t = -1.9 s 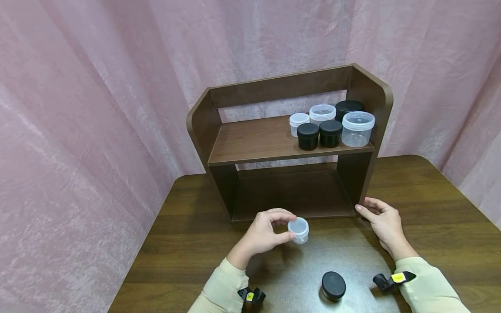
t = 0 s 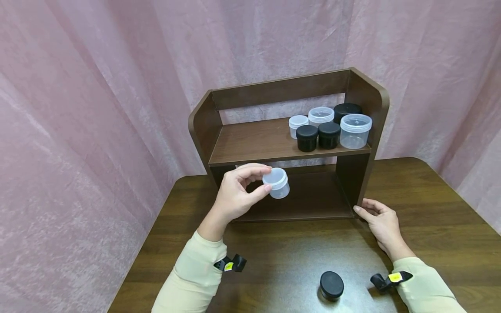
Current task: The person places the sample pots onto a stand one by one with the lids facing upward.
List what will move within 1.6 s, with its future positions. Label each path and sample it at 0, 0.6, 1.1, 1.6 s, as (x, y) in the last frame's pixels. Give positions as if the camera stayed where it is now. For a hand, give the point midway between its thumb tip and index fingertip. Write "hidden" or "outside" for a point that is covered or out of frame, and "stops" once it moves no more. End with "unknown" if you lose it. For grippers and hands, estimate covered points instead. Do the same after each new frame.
small clear plastic pot: (276, 183) (274, 148) (275, 132) (278, 129)
left hand: (268, 180) (267, 146) (269, 128) (273, 124)

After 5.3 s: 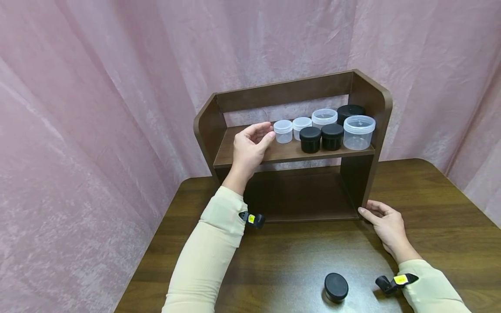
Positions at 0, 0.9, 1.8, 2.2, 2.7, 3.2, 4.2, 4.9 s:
small black plastic pot: (336, 288) (336, 288) (336, 288) (336, 288) (336, 288) (335, 286) (329, 273) (325, 263)
left hand: (270, 129) (278, 152) (308, 213) (325, 251) (336, 280) (333, 283) (327, 269) (323, 260)

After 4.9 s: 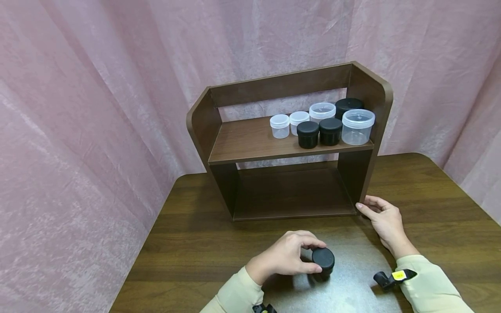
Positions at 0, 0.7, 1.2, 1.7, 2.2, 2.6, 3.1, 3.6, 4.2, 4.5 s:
small black plastic pot: (323, 261) (317, 252) (314, 246) (312, 243) (309, 239) (306, 230) (297, 218) (288, 202) (283, 163) (280, 146)
left hand: (321, 257) (315, 248) (311, 242) (309, 240) (306, 236) (301, 228) (291, 216) (282, 200) (278, 161) (275, 144)

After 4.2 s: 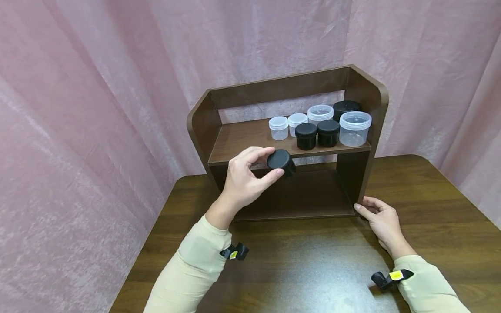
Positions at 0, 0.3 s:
small black plastic pot: (281, 163) (278, 147)
left hand: (277, 161) (274, 145)

